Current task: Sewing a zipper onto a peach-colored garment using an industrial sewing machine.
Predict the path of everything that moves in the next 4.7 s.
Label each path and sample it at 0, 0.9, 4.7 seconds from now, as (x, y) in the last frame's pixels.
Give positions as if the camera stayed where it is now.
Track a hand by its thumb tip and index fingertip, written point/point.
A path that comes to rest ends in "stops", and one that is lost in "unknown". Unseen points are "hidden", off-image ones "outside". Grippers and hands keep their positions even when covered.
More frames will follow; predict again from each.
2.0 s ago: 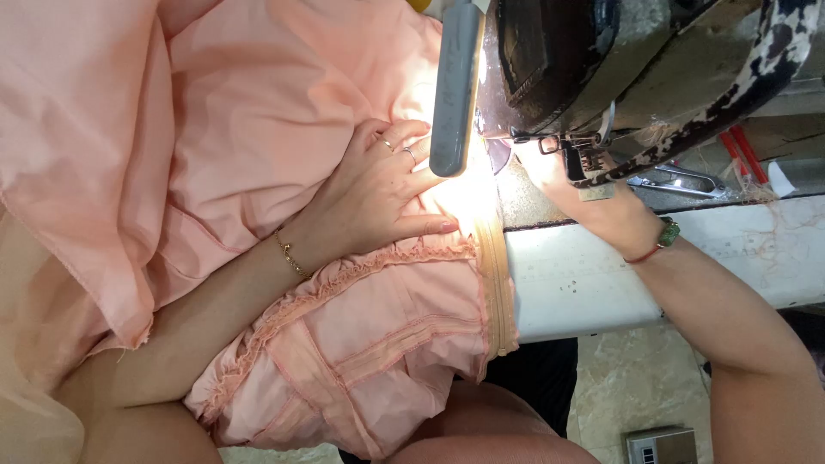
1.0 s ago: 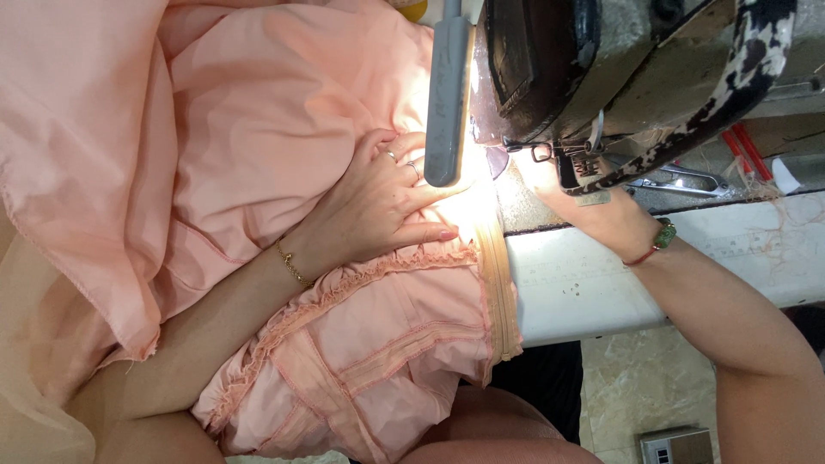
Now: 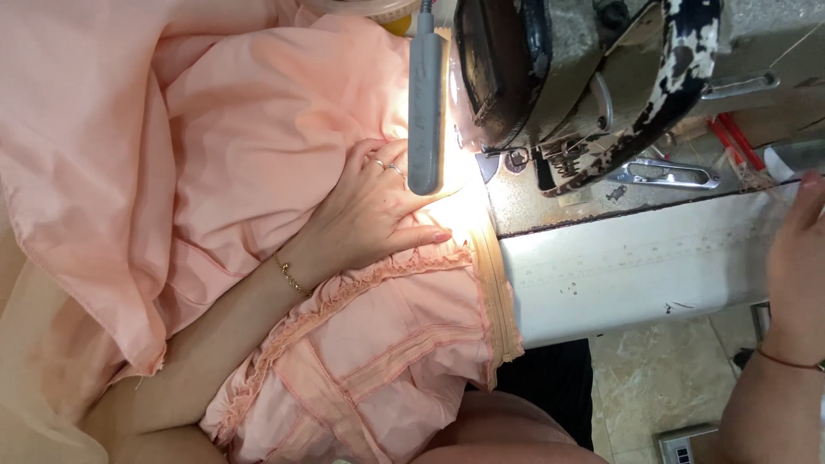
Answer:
peach garment with zipper: (273, 193) (271, 199) (349, 288)
left hand: (445, 239)/(442, 197) (445, 248)/(453, 196) (357, 292)/(374, 204)
right hand: (797, 203)/(799, 204) (789, 197)/(806, 160) (502, 351)/(504, 284)

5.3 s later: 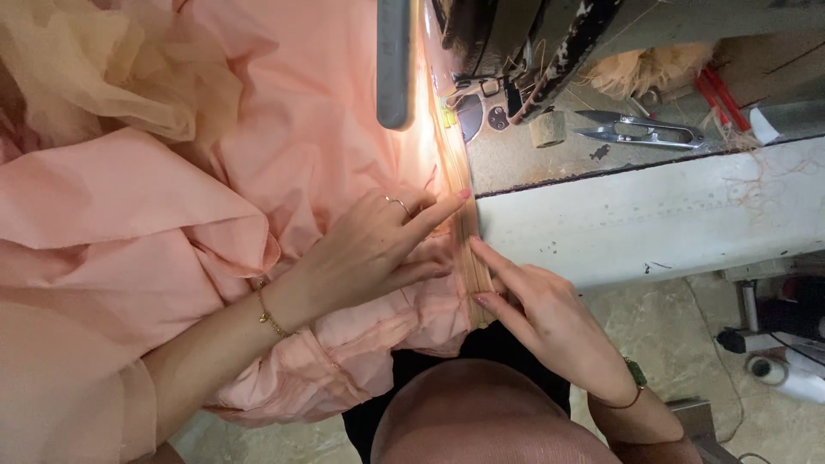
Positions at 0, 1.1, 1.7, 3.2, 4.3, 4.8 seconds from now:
peach garment with zipper: (297, 213) (329, 202) (319, 207) (304, 222) stops
white tailor's chalk: (763, 125) (763, 125) (775, 133) hidden (467, 208) (484, 203)
left hand: (440, 277)/(452, 205) (445, 290)/(463, 238) (449, 295)/(463, 247) (444, 287)/(468, 242) stops
right hand: (483, 299)/(475, 234) (736, 179)/(731, 167) (780, 159)/(794, 155) (503, 234)/(481, 215) (499, 227)/(483, 210) (502, 222)/(497, 200)

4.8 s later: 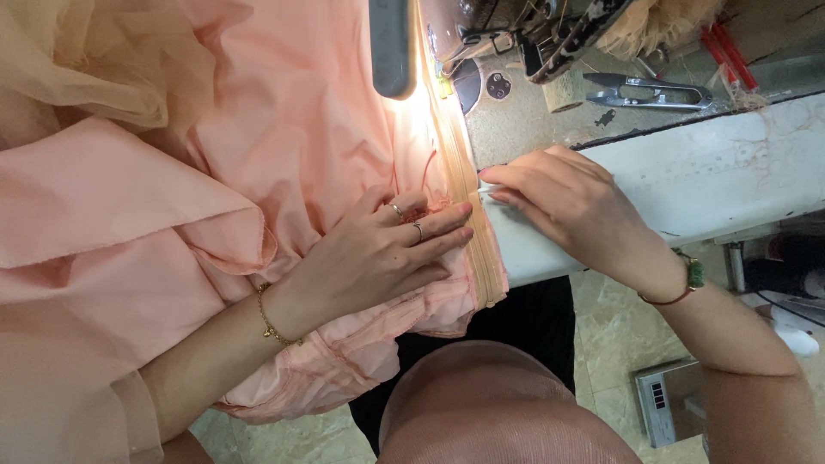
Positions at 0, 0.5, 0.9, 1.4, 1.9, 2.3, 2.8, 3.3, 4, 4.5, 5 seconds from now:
peach garment with zipper: (277, 209) (281, 213) (281, 213) (281, 214) (280, 213) (279, 211) (272, 209) (275, 204) (260, 199) (254, 192) (242, 182)
white tailor's chalk: (487, 189) (454, 203) (460, 201) (468, 199) (476, 197) (473, 198) (552, 171) (638, 143) stops
left hand: (443, 279)/(468, 229) (443, 279)/(466, 228) (443, 278)/(465, 230) (444, 278)/(468, 229) (442, 280)/(472, 231) (442, 280)/(472, 231) (443, 269)/(468, 218) (442, 231)/(445, 213) (437, 206)/(452, 196) (426, 185)/(437, 182) (415, 169)/(423, 164)
right hand: (501, 201)/(496, 177) (489, 213)/(470, 195) (487, 221)/(465, 199) (492, 219)/(473, 202) (497, 208)/(491, 191) (503, 209)/(487, 192) (570, 171)/(567, 144) (498, 220)/(488, 195) (481, 226)/(474, 206) (478, 181)/(462, 152) (499, 148)/(484, 104)

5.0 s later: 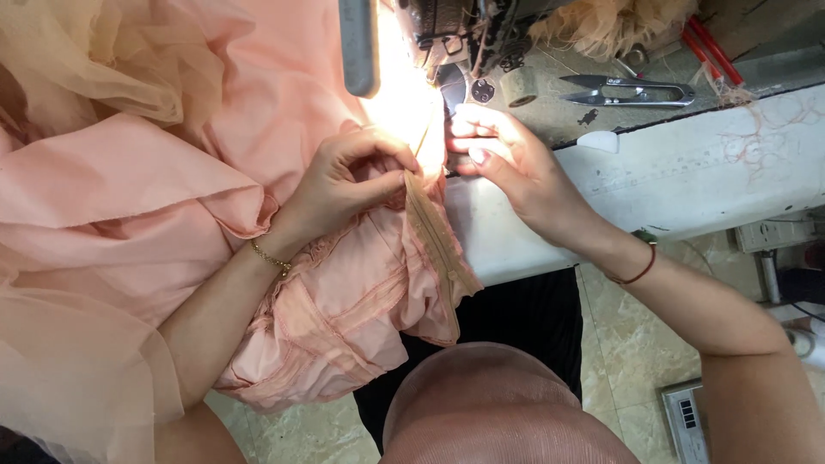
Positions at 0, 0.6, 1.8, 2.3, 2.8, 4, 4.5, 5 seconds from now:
peach garment with zipper: (258, 191) (259, 183) (246, 187) (241, 196) (215, 198) (242, 195) (250, 195) (251, 197)
left hand: (404, 177)/(410, 173) (375, 141)/(375, 131) (422, 207)/(417, 152) (453, 200)/(405, 180) (361, 129)/(356, 140) (391, 134)/(377, 149) (398, 135)/(379, 147) (396, 135)/(383, 146)
right hand: (475, 154)/(460, 120) (422, 184)/(404, 157) (775, 90)/(787, 70) (778, 149)/(786, 133) unknown

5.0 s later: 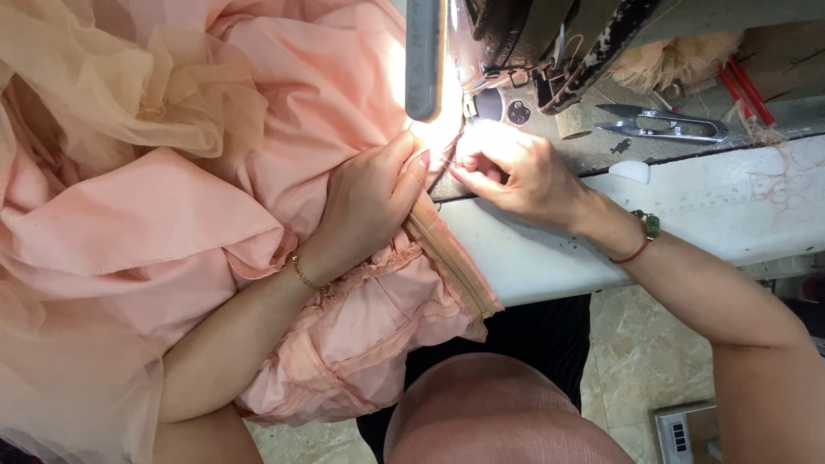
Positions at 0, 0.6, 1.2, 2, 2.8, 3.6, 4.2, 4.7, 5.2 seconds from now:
left hand: (423, 157)/(409, 166) (443, 175)/(440, 174) (418, 160)/(430, 162) (428, 162)/(418, 172) (433, 200)/(437, 189) (436, 200)/(441, 188) (436, 172)/(423, 166) (425, 161)/(417, 165) (418, 157)/(415, 163)
right hand: (456, 172)/(471, 164) (484, 173)/(468, 173) (526, 159)/(530, 167) (474, 167)/(485, 153) (471, 165)/(473, 147) (487, 163)/(488, 167) (522, 150)/(541, 161) (451, 181)/(462, 166) (504, 181)/(505, 177)

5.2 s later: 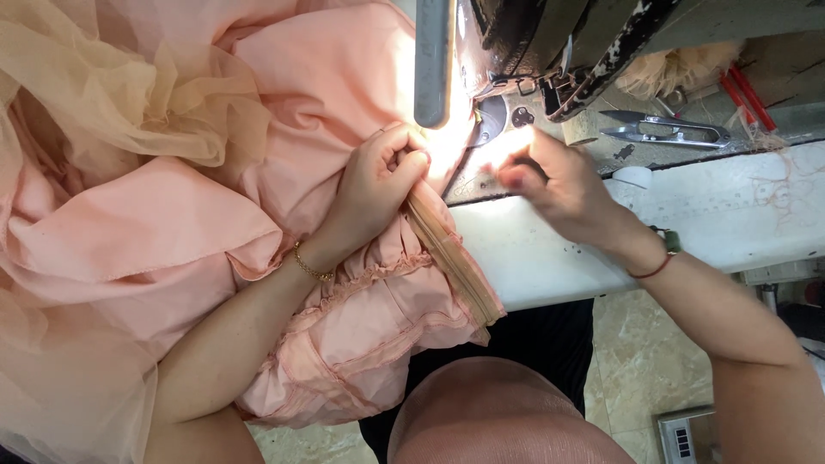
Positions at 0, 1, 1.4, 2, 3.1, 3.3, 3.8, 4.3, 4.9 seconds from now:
peach garment with zipper: (273, 211) (273, 210) (273, 211) (265, 204) (270, 205) (251, 206) stops
left hand: (422, 156)/(418, 161) (424, 147)/(411, 156) (432, 162)/(406, 154) (403, 139)/(397, 133) (453, 212)/(432, 167) (436, 232)/(431, 165) (417, 155)/(414, 143) (431, 137)/(428, 121) (427, 154)/(420, 115)
right hand: (507, 180)/(508, 176) (443, 204)/(428, 163) (421, 212)/(408, 187) (481, 164)/(482, 151) (458, 159)/(431, 130) (472, 164)/(443, 134) (463, 215)/(445, 180) (469, 221)/(453, 193) (467, 221)/(448, 191)

